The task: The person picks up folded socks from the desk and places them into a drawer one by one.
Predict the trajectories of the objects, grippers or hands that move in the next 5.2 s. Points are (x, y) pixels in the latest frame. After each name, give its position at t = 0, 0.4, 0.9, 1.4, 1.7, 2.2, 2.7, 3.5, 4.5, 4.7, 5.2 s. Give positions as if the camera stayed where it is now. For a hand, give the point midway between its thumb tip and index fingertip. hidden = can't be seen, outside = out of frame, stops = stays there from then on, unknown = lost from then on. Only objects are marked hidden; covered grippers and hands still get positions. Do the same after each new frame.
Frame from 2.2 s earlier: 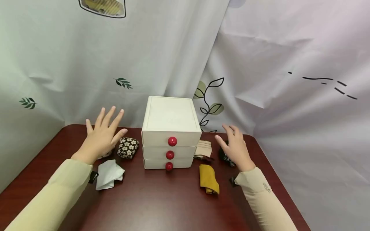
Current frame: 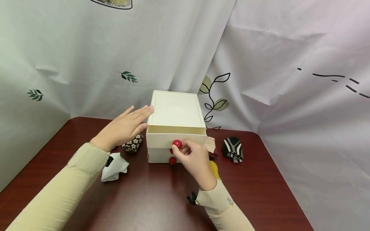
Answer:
white drawer with red knob: (176, 139) (176, 144) (176, 155) (176, 158) stops
right hand: (174, 151) (174, 162) (173, 182) (173, 186) (182, 186) (217, 155) (214, 142) (207, 147) (207, 147) (209, 145) (212, 142)

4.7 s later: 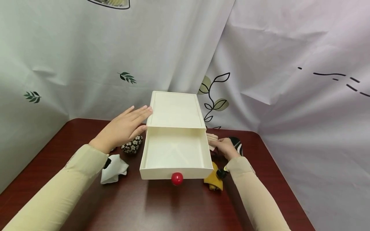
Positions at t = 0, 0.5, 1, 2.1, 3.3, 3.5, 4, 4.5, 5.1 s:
folded beige and maroon socks: (212, 141) (214, 139) (218, 135) (223, 121) (177, 132) (171, 137) (163, 149) (161, 154) (160, 155)
right hand: (209, 146) (212, 142) (220, 135) (228, 121) (181, 130) (175, 137) (167, 146) (166, 152) (168, 147)

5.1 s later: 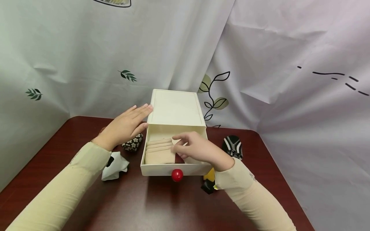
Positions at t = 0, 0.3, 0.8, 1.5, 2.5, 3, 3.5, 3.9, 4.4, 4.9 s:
folded mustard yellow socks: (210, 175) (210, 175) (210, 175) (210, 175) (215, 175) (216, 174) (218, 163) (222, 153) (229, 142) (223, 130)
right hand: (169, 145) (181, 138) (213, 133) (216, 158) (211, 174) (212, 171) (216, 161) (223, 150) (232, 138) (225, 128)

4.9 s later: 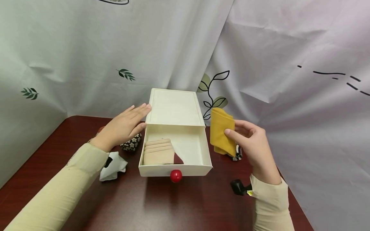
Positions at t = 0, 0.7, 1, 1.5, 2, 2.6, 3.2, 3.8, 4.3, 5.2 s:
white drawer with red knob: (175, 160) (175, 160) (175, 160) (175, 160) (175, 160) (175, 160) (175, 160) (176, 165) (176, 161) (176, 139)
folded mustard yellow socks: (223, 132) (196, 136) (192, 141) (188, 147) stops
right hand: (224, 128) (197, 132) (192, 136) (187, 143) (190, 138) (195, 136) (190, 171) (173, 186) (172, 181) (171, 152)

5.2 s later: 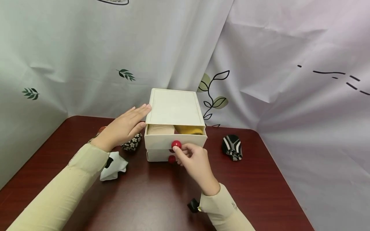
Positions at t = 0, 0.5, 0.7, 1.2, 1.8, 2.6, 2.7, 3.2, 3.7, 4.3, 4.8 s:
white drawer with red knob: (166, 151) (166, 151) (166, 151) (166, 151) (172, 146) (173, 152) (173, 154) (174, 164) (174, 171) stops
right hand: (171, 152) (171, 142) (171, 141) (171, 142) (171, 151) (170, 162) (171, 166) (172, 186) (171, 199) (190, 185) (214, 156)

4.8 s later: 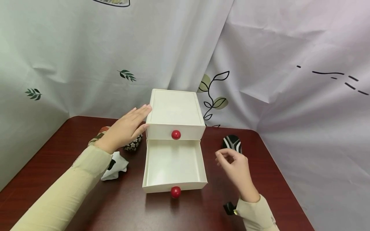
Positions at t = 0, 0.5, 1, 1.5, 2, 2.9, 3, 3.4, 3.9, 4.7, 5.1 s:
black and white striped socks: (232, 144) (232, 144) (232, 144) (230, 147) (229, 147) (224, 147) (224, 146) (221, 144) (216, 144) (193, 155) (193, 159)
right hand: (214, 155) (231, 143) (237, 141) (235, 147) (234, 149) (228, 145) (227, 144) (226, 142) (223, 145) (199, 156) (197, 157)

